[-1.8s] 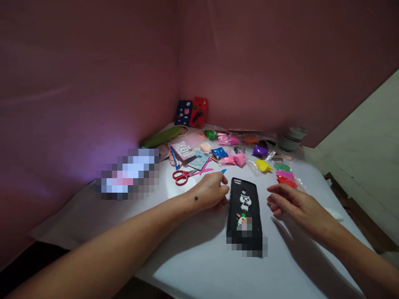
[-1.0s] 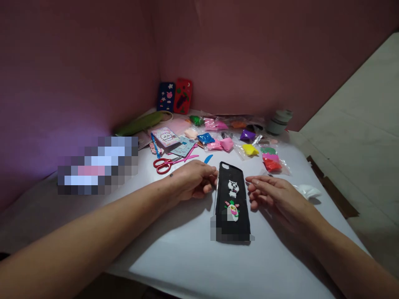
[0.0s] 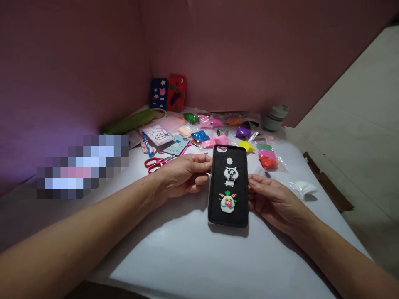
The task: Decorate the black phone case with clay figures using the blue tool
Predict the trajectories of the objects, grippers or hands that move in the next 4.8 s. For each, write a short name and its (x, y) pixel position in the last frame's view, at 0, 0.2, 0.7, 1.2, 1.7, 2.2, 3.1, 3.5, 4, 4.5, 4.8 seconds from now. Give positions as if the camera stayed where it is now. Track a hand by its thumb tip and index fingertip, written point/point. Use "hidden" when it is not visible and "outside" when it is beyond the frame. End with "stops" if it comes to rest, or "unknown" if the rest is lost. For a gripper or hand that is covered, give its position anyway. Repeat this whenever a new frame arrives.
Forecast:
black phone case with clay figures: (229, 186) (228, 187) (229, 186) (230, 186) (231, 187) (229, 191) (229, 193) (229, 194) (229, 198) (230, 201) (226, 202)
blue plastic sculpting tool: (203, 156) (203, 156) (203, 156) (203, 156) (203, 156) (203, 156) (199, 160) (194, 157) (196, 152) (198, 153) (202, 159)
left hand: (215, 166)/(217, 168) (217, 163)/(220, 167) (218, 164)/(224, 163) (217, 163)/(219, 165) (217, 164)/(219, 167) (208, 160)/(211, 163) (184, 171)/(189, 174) (185, 167)/(185, 167) (188, 160)/(189, 158) (201, 164)/(198, 174) (209, 169)/(205, 179)
right hand: (245, 180)/(234, 178) (243, 180)/(233, 178) (243, 180)/(234, 178) (245, 178)/(235, 175) (245, 179)/(236, 176) (243, 183)/(235, 182) (243, 184)/(238, 186) (243, 186)/(237, 185) (242, 187)/(239, 193) (243, 189)/(249, 206) (248, 187)/(248, 200)

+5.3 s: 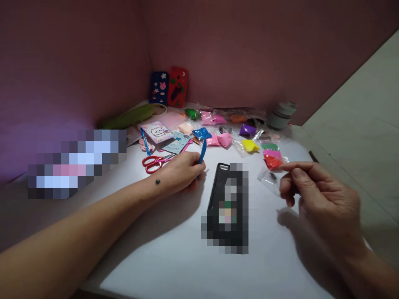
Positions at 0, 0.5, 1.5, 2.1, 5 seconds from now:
clear bag with bit of black clay: (271, 179) (271, 179) (266, 179) (262, 176) hidden
right hand: (294, 167)/(283, 168) (300, 159)/(297, 161) (262, 182)/(265, 177) (267, 182)/(261, 170) unknown

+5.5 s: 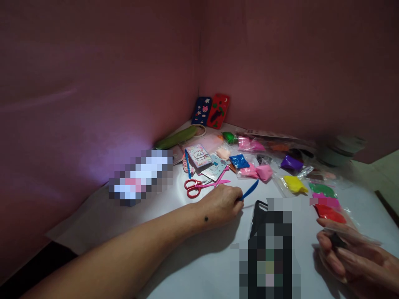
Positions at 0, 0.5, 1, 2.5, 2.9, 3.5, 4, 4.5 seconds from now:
clear bag with bit of black clay: hidden (343, 241) (369, 239) (330, 240) stops
bag of red clay: (330, 214) (330, 214) (330, 214) (330, 214) (330, 214) (328, 212) (339, 209) (376, 221)
left hand: (239, 203)/(239, 211) (240, 203)/(239, 210) (241, 199)/(238, 208) (236, 195)/(235, 193) (236, 192)/(236, 188) (236, 194)/(236, 190) (236, 197)/(234, 194) (239, 193)/(240, 190)

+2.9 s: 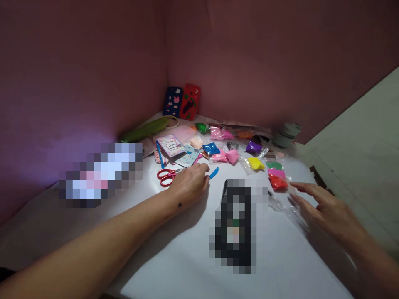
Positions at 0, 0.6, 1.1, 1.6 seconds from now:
bag of red clay: (278, 183) (276, 181) (282, 178) (297, 178)
right hand: (293, 194)/(289, 185) (275, 178)/(280, 175) (282, 181)/(280, 181) (296, 174)/(292, 171)

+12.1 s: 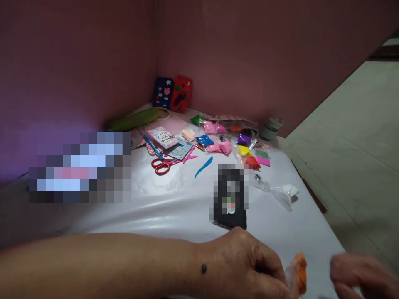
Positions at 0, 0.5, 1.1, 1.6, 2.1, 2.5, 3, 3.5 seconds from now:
bag of orange clay: (299, 274) (283, 272) (291, 269) (290, 266) (288, 264) (287, 266) (287, 267) (286, 260)
left hand: outside outside (268, 263)/(267, 267) (264, 251)/(271, 250) (273, 254)/(280, 271) (274, 255)/(279, 266) (271, 260)/(271, 271) (271, 252)/(274, 260)

